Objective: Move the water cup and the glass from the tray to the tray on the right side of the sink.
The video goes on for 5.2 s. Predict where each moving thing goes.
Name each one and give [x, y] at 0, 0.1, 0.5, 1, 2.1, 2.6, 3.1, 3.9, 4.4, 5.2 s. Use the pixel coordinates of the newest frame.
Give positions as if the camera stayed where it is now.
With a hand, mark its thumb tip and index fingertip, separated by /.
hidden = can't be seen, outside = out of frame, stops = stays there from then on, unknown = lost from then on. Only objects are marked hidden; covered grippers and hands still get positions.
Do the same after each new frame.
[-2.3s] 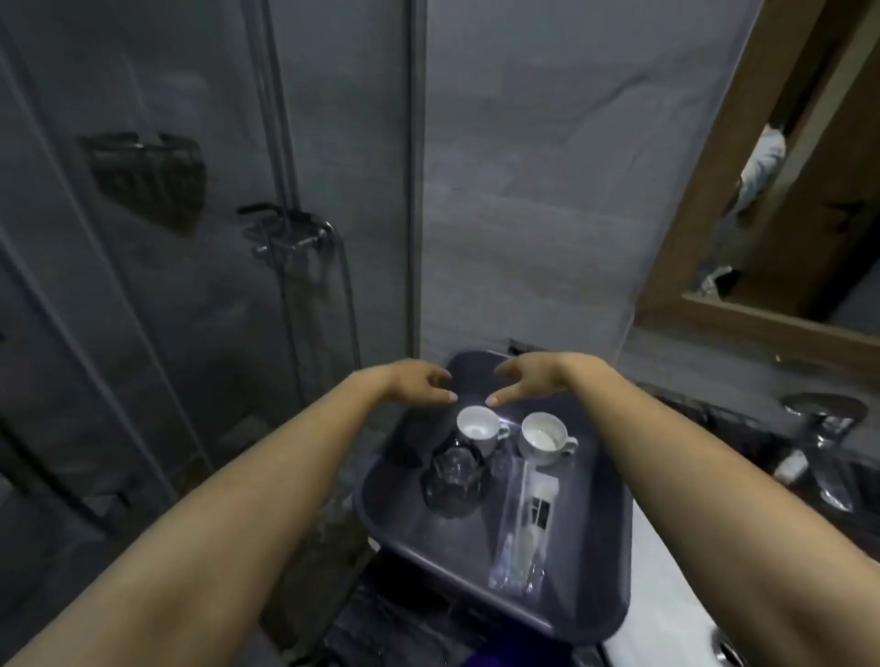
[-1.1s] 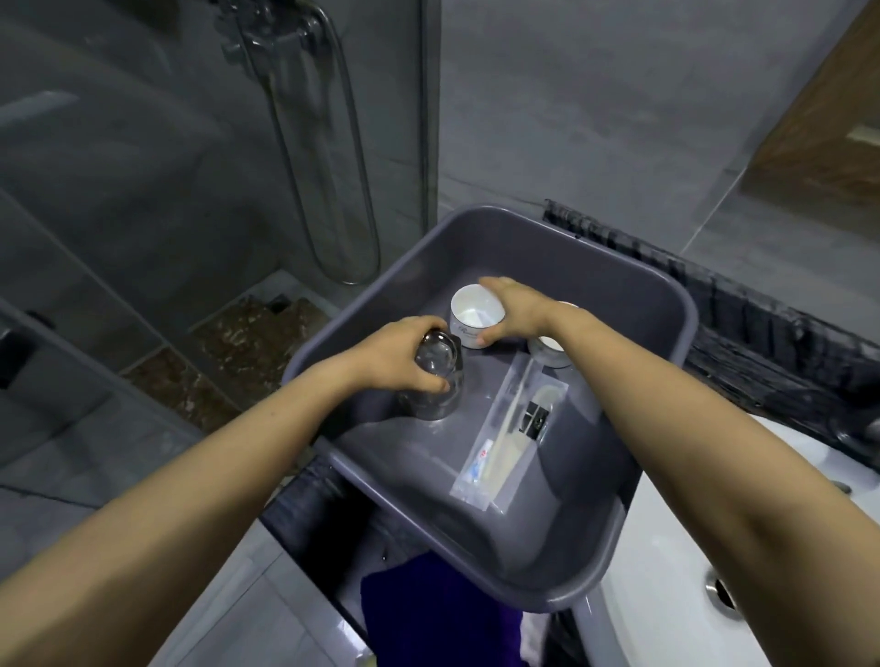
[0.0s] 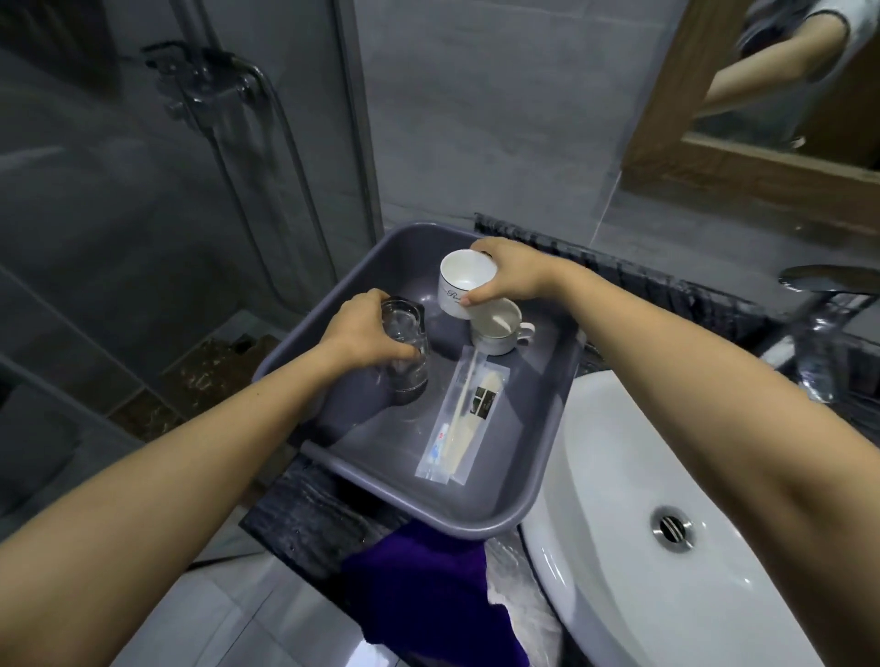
clear drinking glass: [403, 344] [412, 331] [475, 280] [666, 380] outside outside outside outside stops
white cup with handle: [466, 282] [481, 273] [577, 233] [828, 423] outside outside outside outside outside outside
left hand: [419, 355]/[393, 309] [428, 342]/[403, 297] [500, 293]/[479, 242] [682, 408]/[677, 323] outside outside outside outside outside outside
right hand: [461, 301]/[469, 271] [474, 291]/[481, 256] [563, 255]/[588, 224] [796, 448]/[837, 388] outside outside outside outside outside outside

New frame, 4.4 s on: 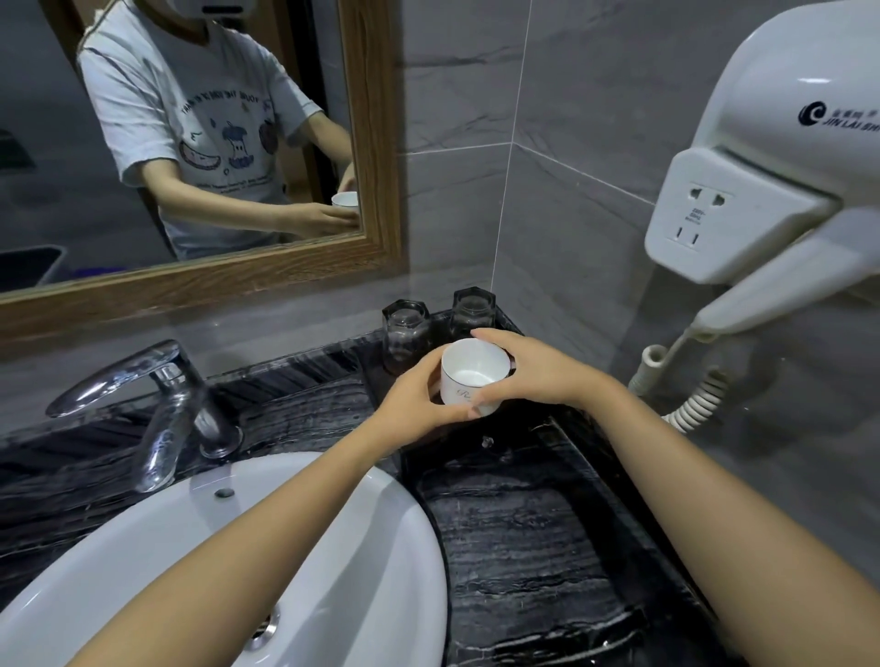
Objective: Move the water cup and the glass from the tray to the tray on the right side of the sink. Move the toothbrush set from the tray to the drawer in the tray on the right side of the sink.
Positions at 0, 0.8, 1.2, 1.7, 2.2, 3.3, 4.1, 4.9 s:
white cup with handle: [473, 377] [482, 371] [496, 366] [504, 364] stops
left hand: [486, 413]/[473, 342] [500, 397]/[481, 355] [513, 386]/[493, 351] [521, 386]/[485, 343] [451, 413]/[433, 386] outside outside outside
right hand: [469, 398]/[470, 328] [514, 363]/[510, 359] [521, 360]/[521, 357] [531, 354]/[529, 351] [518, 400]/[535, 386] outside outside outside

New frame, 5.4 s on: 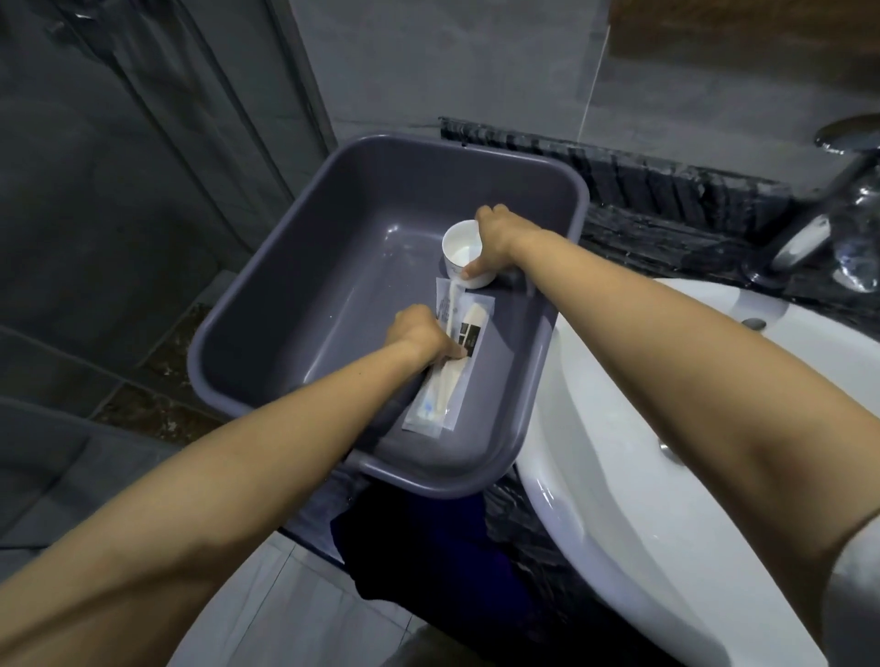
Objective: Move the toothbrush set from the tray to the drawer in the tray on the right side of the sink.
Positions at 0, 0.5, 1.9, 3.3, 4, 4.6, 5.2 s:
white cup with handle: [467, 252] [468, 253] outside outside outside outside outside
wrapped toothbrush packet: [437, 360] [436, 358] [686, 218] outside outside outside outside
wrapped comb packet: [462, 358] [462, 358] [777, 205] outside outside outside outside
left hand: [470, 352]/[443, 344] [460, 354]/[447, 340] [736, 198]/[752, 189] outside outside outside outside
right hand: [459, 277]/[482, 223] [458, 275]/[482, 226] outside outside outside outside outside

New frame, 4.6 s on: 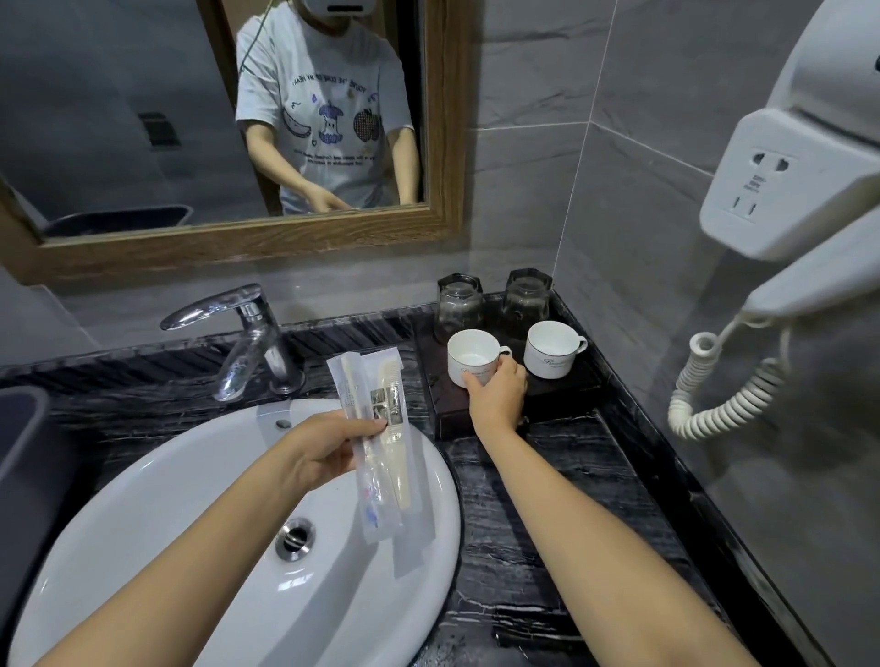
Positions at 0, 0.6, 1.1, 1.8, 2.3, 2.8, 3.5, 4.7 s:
wrapped toothbrush packet: [360, 446] [387, 455] [388, 470] [440, 488] [447, 507] [461, 507] [472, 472] [445, 465]
wrapped comb packet: [390, 426] [419, 437] [424, 453] [474, 481] [483, 505] [500, 506] [518, 453] [517, 449]
dark drawer with small knob: [520, 413] [520, 413] [519, 414] [547, 442] [555, 463] [563, 478] [554, 466] [554, 466]
left hand: [387, 430]/[387, 422] [412, 440]/[412, 433] [415, 453]/[412, 447] [464, 474]/[462, 466] [470, 492]/[464, 487] [485, 494]/[484, 488] [491, 452]/[497, 445] [451, 448]/[456, 442]
right hand: [468, 372]/[500, 358] [524, 422]/[537, 421] [520, 423]/[528, 428] [540, 467]/[555, 475] [545, 481]/[556, 455] [553, 499]/[552, 481] [521, 457]/[525, 458] [527, 448]/[536, 448]

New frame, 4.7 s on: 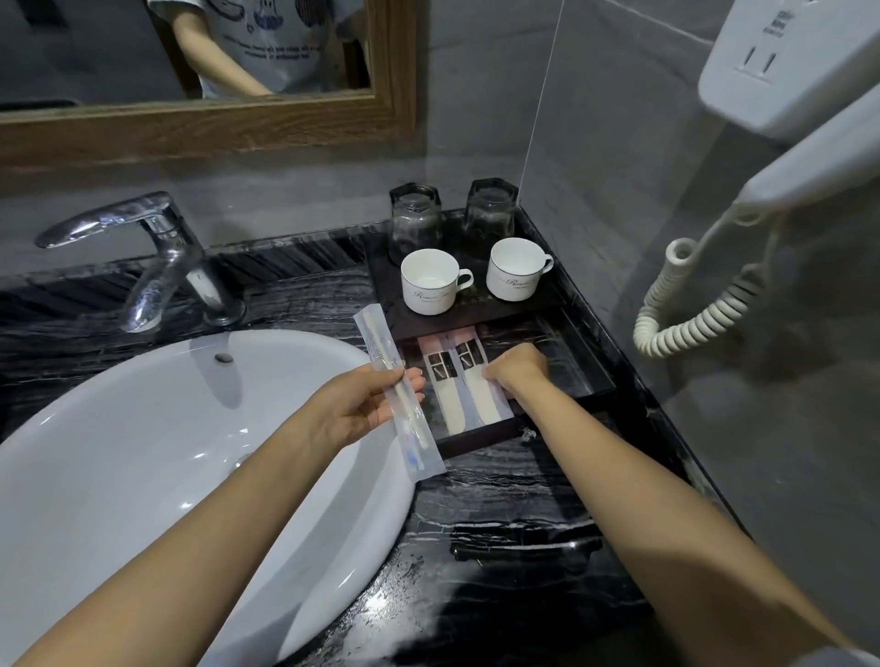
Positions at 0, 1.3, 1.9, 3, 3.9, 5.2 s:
wrapped toothbrush packet: [400, 393] [437, 373] [447, 387] [548, 382] [515, 361] [505, 360]
left hand: [407, 376]/[412, 369] [432, 332]/[434, 347] [427, 344]/[448, 333] [432, 354]/[427, 322] stops
right hand: [488, 373]/[498, 372] [476, 379]/[479, 384] [468, 371]/[461, 376] [544, 375]/[546, 375] [518, 375]/[521, 373] [510, 366]/[506, 356]

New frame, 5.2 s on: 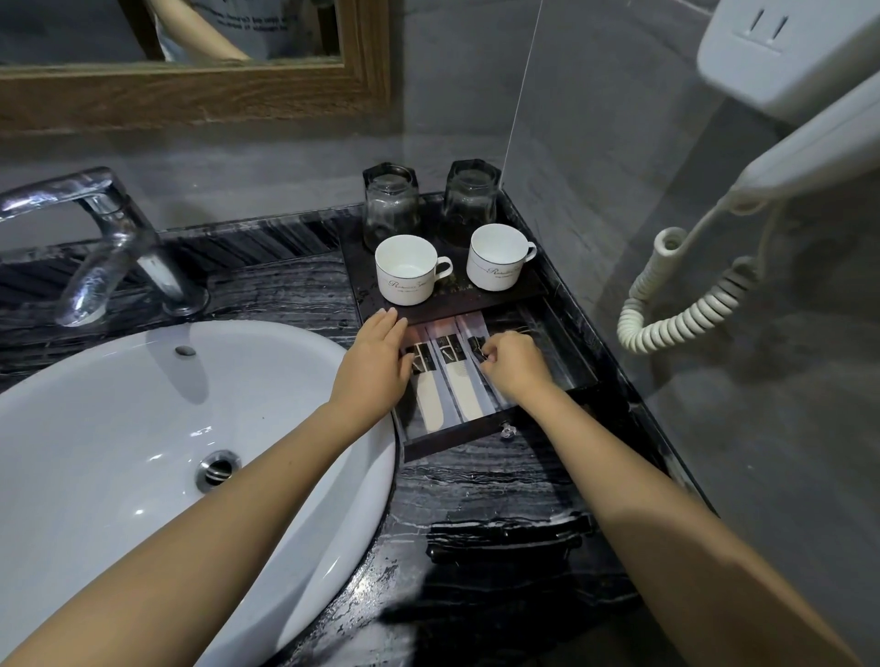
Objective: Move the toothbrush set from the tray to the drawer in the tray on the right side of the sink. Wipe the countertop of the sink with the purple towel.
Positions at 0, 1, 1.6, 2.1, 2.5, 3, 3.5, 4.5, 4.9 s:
dark drawer with small knob: [492, 382] [492, 382] [492, 382] [492, 382] [491, 381] [476, 342] [469, 324] [460, 328] [460, 328]
left hand: [409, 349]/[401, 310] [409, 351]/[401, 310] [410, 353]/[401, 310] [408, 353]/[401, 309] [411, 346]/[397, 310] [421, 351]/[396, 313] [424, 353]/[396, 312] [133, 554]/[160, 513] outside
right hand: [491, 358]/[487, 348] [493, 377]/[489, 332] [505, 390]/[515, 384] [525, 379]/[532, 382] [502, 420]/[512, 427] [476, 357]/[482, 362] [461, 329]/[471, 329] [240, 504]/[293, 468] outside

